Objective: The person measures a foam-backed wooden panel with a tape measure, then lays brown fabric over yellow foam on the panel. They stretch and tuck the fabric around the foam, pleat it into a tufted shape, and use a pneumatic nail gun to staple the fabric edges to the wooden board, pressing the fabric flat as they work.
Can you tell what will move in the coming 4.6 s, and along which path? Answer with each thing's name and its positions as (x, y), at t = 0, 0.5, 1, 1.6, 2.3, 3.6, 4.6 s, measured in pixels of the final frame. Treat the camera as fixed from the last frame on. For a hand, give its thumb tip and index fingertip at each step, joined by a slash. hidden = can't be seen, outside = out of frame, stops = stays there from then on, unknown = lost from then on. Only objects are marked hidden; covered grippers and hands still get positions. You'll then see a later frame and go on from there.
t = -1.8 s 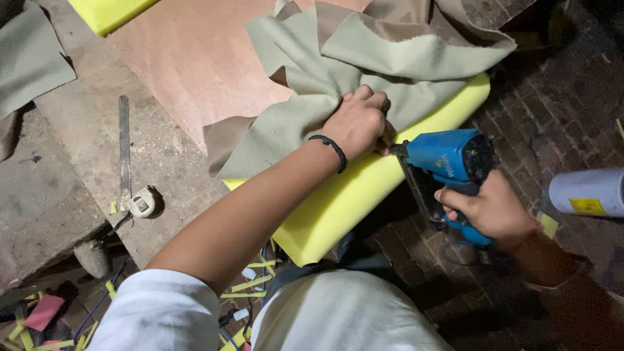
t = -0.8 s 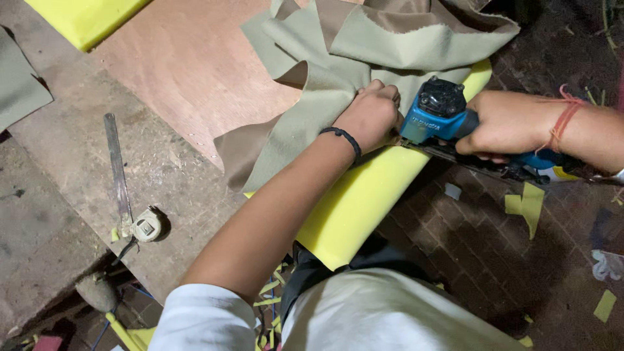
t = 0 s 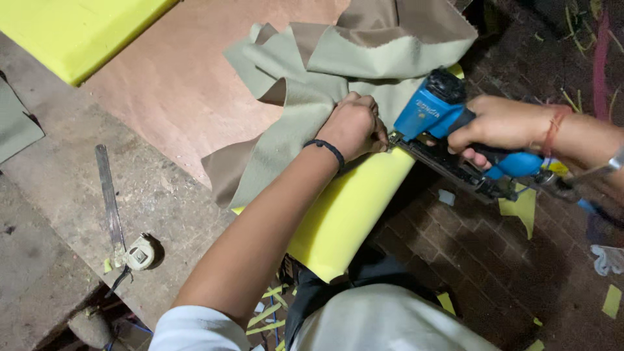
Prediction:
blue pneumatic staple gun: (450, 127) (456, 142) (439, 142) (536, 71) (365, 31) (399, 27) (399, 27)
brown upholstery fabric with grey-green backing: (336, 78) (349, 82) (345, 83) (359, 89) (340, 75) (324, 136) (337, 127)
left hand: (378, 148)/(385, 141) (388, 151)/(389, 136) (385, 151)/(382, 141) (385, 132)/(382, 127) (289, 72)/(290, 47) (292, 232)/(288, 246) (365, 123)/(356, 131)
right hand: (445, 147)/(450, 153) (449, 165)/(461, 170) (444, 167)/(463, 164) (514, 96)/(515, 93) (370, 40)/(360, 20) (386, 60)/(388, 51) (371, 104)/(365, 101)

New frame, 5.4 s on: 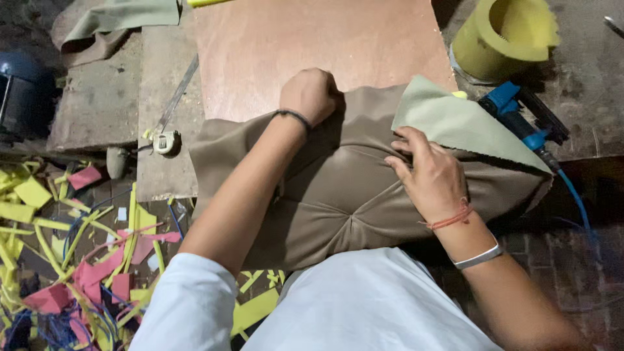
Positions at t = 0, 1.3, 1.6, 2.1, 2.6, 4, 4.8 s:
brown upholstery fabric with grey-green backing: (356, 175) (346, 181) (338, 181) (330, 180) (322, 172) (322, 162) (347, 148)
left hand: (337, 92)/(332, 81) (264, 120)/(259, 119) (287, 169)/(285, 167) (286, 169)/(283, 166) (279, 165)/(276, 164) (200, 162)/(196, 166) (411, 164)/(384, 122)
right hand: (388, 159)/(399, 132) (305, 120)/(308, 110) (313, 132)/(311, 120) (306, 161)/(303, 151) (300, 145)/(302, 138) (277, 112)/(264, 83) (481, 126)/(470, 119)

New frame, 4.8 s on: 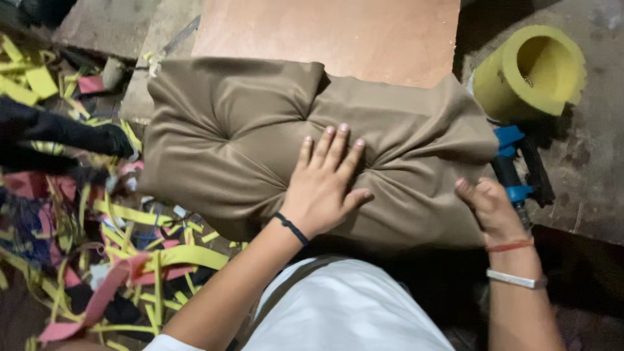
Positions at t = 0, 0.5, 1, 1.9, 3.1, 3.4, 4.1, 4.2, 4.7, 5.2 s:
blue pneumatic staple gun: (514, 164) (514, 164) (514, 164) (514, 164) (514, 164) (514, 164) (514, 164) (496, 151) (450, 187) (411, 184)
brown upholstery fabric with grey-green backing: (317, 151) (312, 143) (317, 140) (314, 147) (296, 156) (282, 152) (298, 158) (296, 157) (285, 157) (287, 161)
left hand: (367, 191)/(355, 138) (361, 222)/(348, 169) (439, 241)/(417, 187) (400, 226)/(401, 228) (384, 181)/(378, 146) (361, 158)/(335, 126) (370, 179)/(351, 131) (368, 178)/(350, 130) (365, 176)/(345, 130) (361, 180)/(341, 134)
right hand: (460, 177)/(455, 166) (447, 177)/(443, 152) (441, 147)/(438, 132) (409, 163)/(399, 161) (376, 177)/(368, 156) (360, 177)/(355, 156) (438, 173)/(446, 156) (446, 174)/(459, 150) (416, 204)/(411, 190) (385, 202)/(381, 191)

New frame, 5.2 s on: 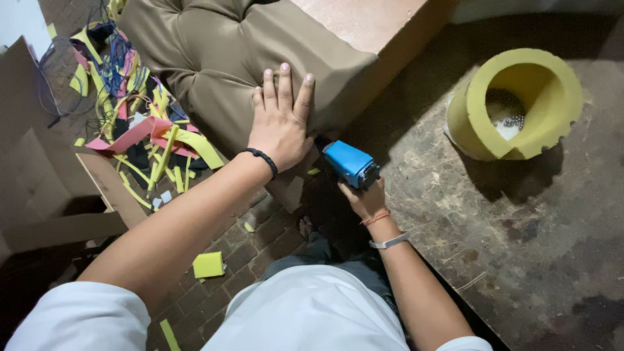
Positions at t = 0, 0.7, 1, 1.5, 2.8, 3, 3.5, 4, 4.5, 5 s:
blue pneumatic staple gun: (349, 166) (392, 98) outside outside outside outside outside outside outside outside
brown upholstery fabric with grey-green backing: (239, 68) (235, 49) (249, 59) (264, 68) (259, 60) (259, 59) (258, 69) (266, 64) (269, 62) (270, 68)
left hand: (312, 137)/(307, 75) (329, 132)/(308, 74) (276, 66)/(254, 34) (272, 32)/(270, 24) (290, 3)/outside outside (307, 38)/(289, 6) (327, 31)/outside (332, 24)/outside (332, 25)/(319, 5)
right hand: (339, 182)/(344, 172) (387, 134)/(406, 97) (373, 16)/outside (317, 10)/outside outside/(310, 3) outside outside outside outside outside

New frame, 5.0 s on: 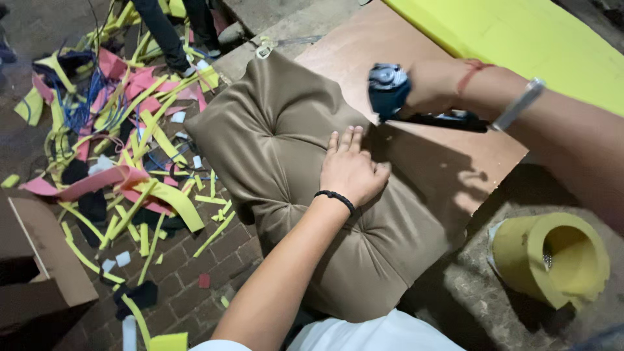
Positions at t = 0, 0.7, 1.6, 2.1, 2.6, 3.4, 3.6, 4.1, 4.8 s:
blue pneumatic staple gun: (405, 99) (465, 110) (465, 110) (465, 110) (465, 110) (476, 272) (457, 260) (431, 279) (497, 276)
brown upholstery fabric with grey-green backing: (312, 185) (320, 181) (332, 175) (327, 184) (334, 173) (342, 185) (345, 188) (356, 203) (353, 204)
left hand: (379, 166)/(363, 141) (352, 173)/(330, 143) (404, 204)/(382, 168) (415, 209)/(397, 169) (413, 219)/(430, 181) (414, 223)/(437, 203) (417, 222)/(438, 202) (426, 225)/(442, 187) (385, 233)/(391, 201)
right hand: (404, 112)/(429, 109) (404, 187)/(415, 189) (402, 176)/(403, 170) (438, 192)/(444, 189) (445, 145)/(476, 124) (444, 282)/(447, 275) (427, 264)/(426, 262) (406, 290)/(406, 285) (456, 281)/(465, 265)

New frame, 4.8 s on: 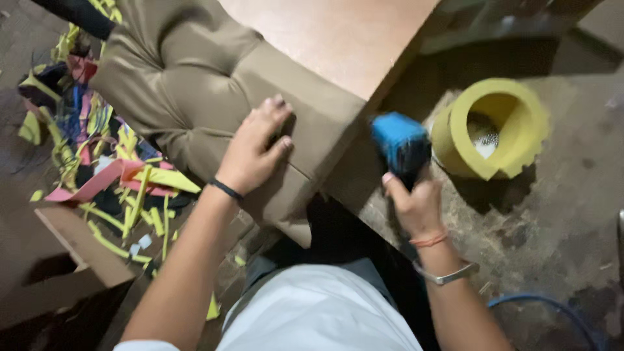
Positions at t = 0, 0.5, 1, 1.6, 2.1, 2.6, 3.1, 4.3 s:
blue pneumatic staple gun: (402, 151) (354, 38) stops
brown upholstery fabric with grey-green backing: (229, 107) (219, 102) (214, 116) stops
black smartphone: hidden hidden hidden (383, 306) (303, 151) (284, 116) (305, 127) (301, 136)
left hand: (291, 138)/(291, 103) (312, 149)/(311, 104) (268, 129)/(276, 110) (261, 148)/(265, 132) (252, 135)/(255, 129) (246, 113)/(244, 98) (282, 119)/(293, 84) (277, 109)/(287, 85)
right hand: (384, 176)/(394, 158) (388, 78)/(390, 65) (332, 319)/(335, 312) (403, 329)/(412, 320) (311, 169)/(309, 136) (266, 157)/(292, 110) (282, 151)/(314, 122) (313, 136)/(314, 121)

